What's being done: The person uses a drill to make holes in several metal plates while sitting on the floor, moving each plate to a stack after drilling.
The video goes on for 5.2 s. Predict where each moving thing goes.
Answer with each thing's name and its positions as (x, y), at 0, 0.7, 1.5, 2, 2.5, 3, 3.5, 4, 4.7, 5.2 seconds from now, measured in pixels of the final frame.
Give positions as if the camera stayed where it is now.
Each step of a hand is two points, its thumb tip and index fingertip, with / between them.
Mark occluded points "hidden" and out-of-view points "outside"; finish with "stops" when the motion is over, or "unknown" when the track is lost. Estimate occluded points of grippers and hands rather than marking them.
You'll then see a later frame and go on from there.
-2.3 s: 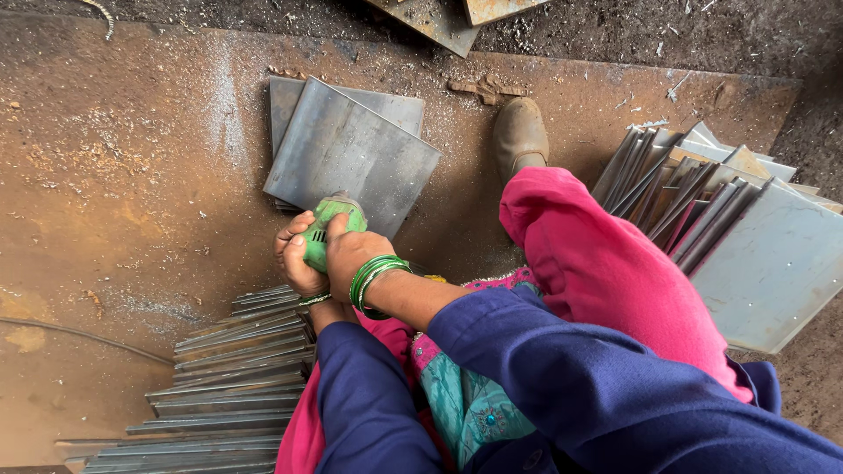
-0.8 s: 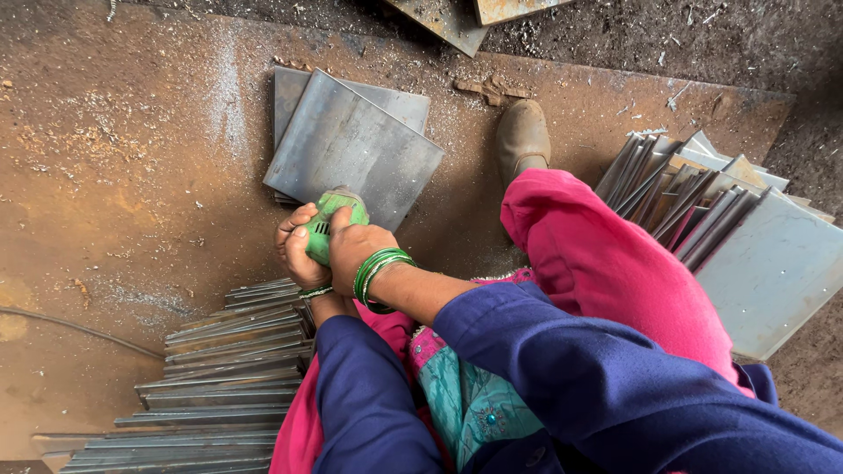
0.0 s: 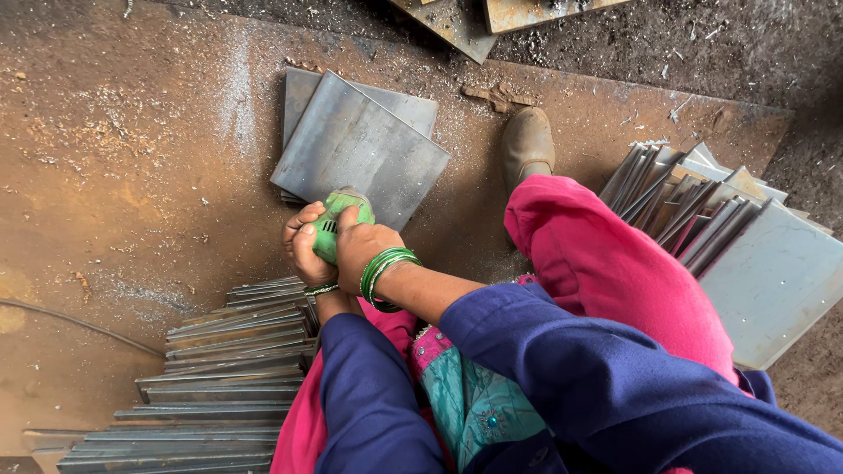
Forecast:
green electric drill: (339, 221) (332, 233) (329, 245) (331, 245) (333, 245) (332, 246) (332, 247) (334, 247) (333, 244) (325, 230)
left hand: (309, 231)/(313, 216) (314, 222)/(316, 213) (314, 226)/(314, 220) (317, 225)/(317, 221) (318, 225)/(319, 221) (319, 226)/(318, 223) (318, 226)/(319, 222) (319, 228)/(320, 224) (317, 224)/(317, 220) (307, 209)/(311, 209)
right hand: (349, 269)/(360, 220) (339, 271)/(354, 228) (335, 281)/(353, 236) (336, 284)/(353, 238) (336, 285)/(355, 239) (334, 286)/(355, 240) (336, 284)/(355, 239) (339, 283)/(355, 239) (338, 275)/(353, 232) (336, 268)/(349, 220)

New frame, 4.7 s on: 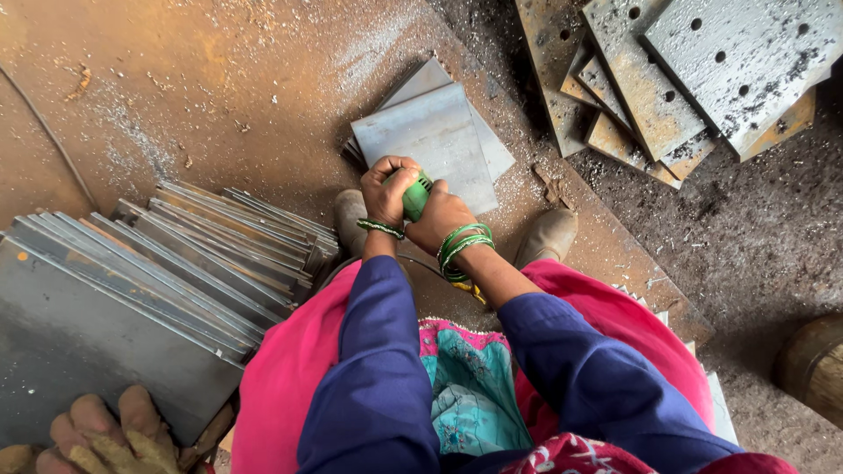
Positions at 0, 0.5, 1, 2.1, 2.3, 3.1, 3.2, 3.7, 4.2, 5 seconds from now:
green electric drill: (416, 198) (412, 182) (426, 224) (343, 234) (342, 207) (366, 188) (361, 191) (299, 200) (260, 194) (279, 194)
square grey steel plate: (424, 150) (424, 150) (424, 150) (424, 150) (424, 150) (426, 145) (429, 148) (418, 80) (424, 93) (656, 230)
left hand: (410, 172)/(412, 169) (409, 155)/(409, 157) (439, 204)/(392, 176) (367, 228)/(382, 221) (373, 234)/(370, 225) (392, 240)/(394, 208) (389, 242)/(389, 212) (345, 256)/(341, 219) (322, 253)/(311, 213) (336, 239)/(344, 242)
right hand: (411, 226)/(440, 197) (406, 219)/(436, 186) (398, 274)/(434, 238) (380, 356)/(368, 257) (518, 178)/(507, 159) (480, 186)/(468, 192) (484, 185)/(479, 189) (475, 67)/(492, 67) (446, 89)/(447, 94) (683, 227)/(669, 232)

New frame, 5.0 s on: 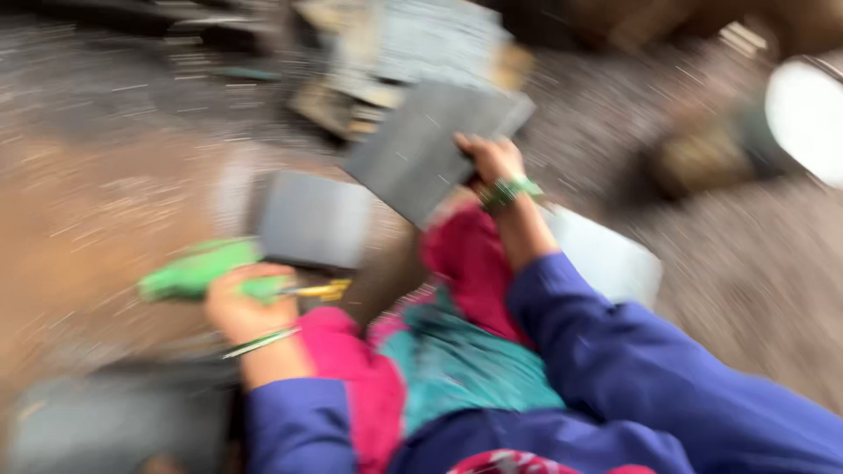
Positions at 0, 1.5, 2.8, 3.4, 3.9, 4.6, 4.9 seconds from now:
green electric drill: (211, 271) (200, 266) (352, 230) (352, 229) (474, 267) (411, 233) (392, 214)
square grey steel plate: (432, 147) (629, 207) (629, 207) (629, 207) (629, 207) hidden hidden
left hand: (265, 280)/(267, 276) (207, 290)/(204, 273) (359, 289)/(338, 270) (348, 223)/(335, 202) (481, 233)/(473, 230) (444, 196)/(444, 201) (405, 164)/(409, 174)
right hand: (462, 135)/(464, 144) (655, 153)/(649, 138) (333, 260)/(337, 274) (354, 276)/(368, 279) (463, 289)/(462, 292) (455, 252)/(453, 248) (441, 220)/(440, 218)

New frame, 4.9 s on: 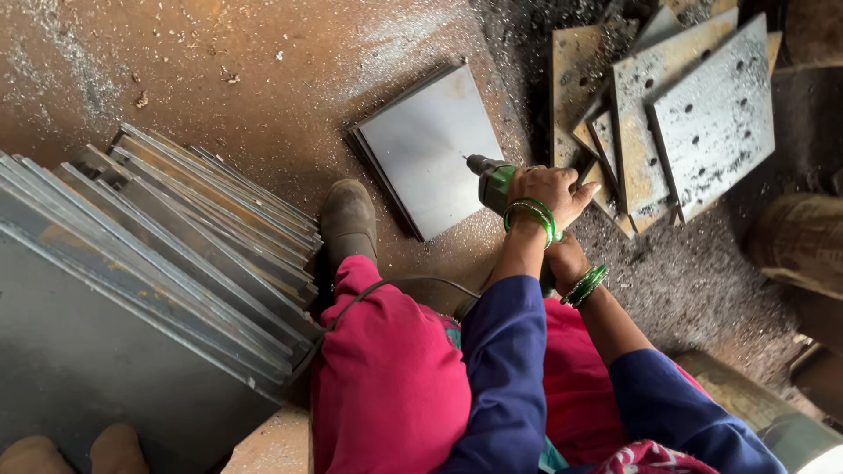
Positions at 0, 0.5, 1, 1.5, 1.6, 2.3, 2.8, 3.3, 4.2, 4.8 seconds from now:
green electric drill: (502, 188) (504, 177) (504, 175) (503, 173) (504, 172) (497, 173) (502, 171) (501, 168) (492, 165) (487, 165)
left hand: (597, 185)/(571, 187) (600, 166)/(575, 175) (601, 158)/(576, 167) (600, 153)/(578, 164) (600, 153)/(577, 164) (588, 156)/(567, 164) (545, 157)/(528, 162) (532, 154)/(525, 155) (530, 154)/(522, 153) (525, 153)/(517, 153)
right hand: (534, 244)/(528, 237) (541, 232)/(534, 223) (545, 227)/(539, 219) (545, 222)/(539, 212) (545, 222)/(539, 213) (537, 219)/(538, 212) (507, 213)/(521, 200) (501, 207)/(519, 195) (503, 207)/(510, 202) (497, 207)/(509, 194)

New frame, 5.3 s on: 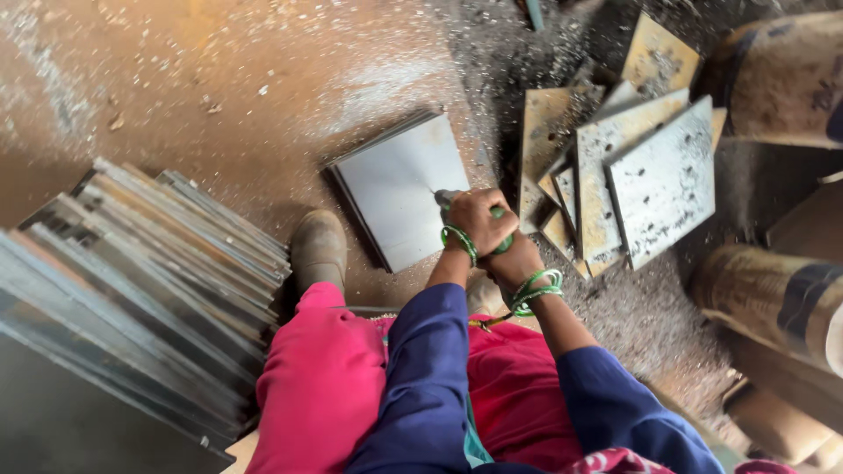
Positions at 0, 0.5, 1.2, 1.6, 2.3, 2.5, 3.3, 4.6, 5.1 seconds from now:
green electric drill: (477, 220) (491, 231) (485, 233) stops
left hand: (511, 214)/(506, 213) (515, 218)/(507, 216) (501, 214)/(495, 214) (499, 211)/(494, 214) stops

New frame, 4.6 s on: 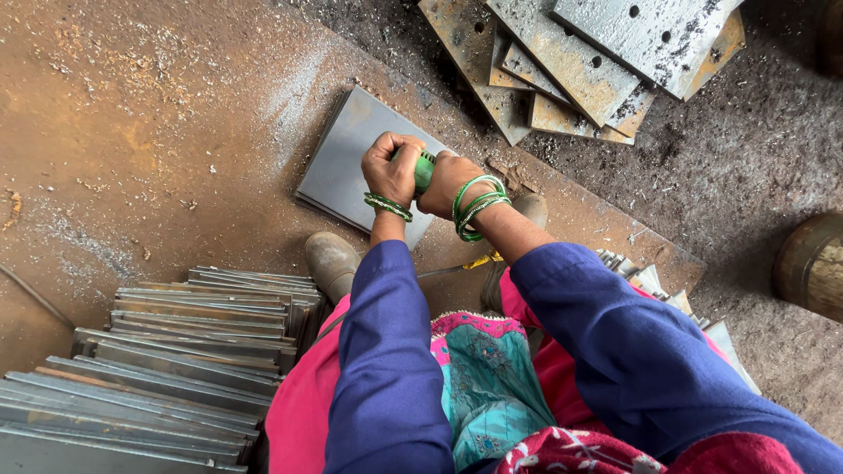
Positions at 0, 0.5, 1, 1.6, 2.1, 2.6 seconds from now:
left hand: (412, 145)/(415, 148) (412, 145)/(415, 148) (415, 144)/(416, 148) (416, 144)/(416, 148) (416, 145)/(416, 149) (447, 132)/(439, 134)
right hand: (425, 202)/(447, 176) (424, 201)/(448, 175) (425, 203)/(449, 174) (425, 203)/(448, 175) (426, 205)/(450, 175) (448, 202)/(456, 192)

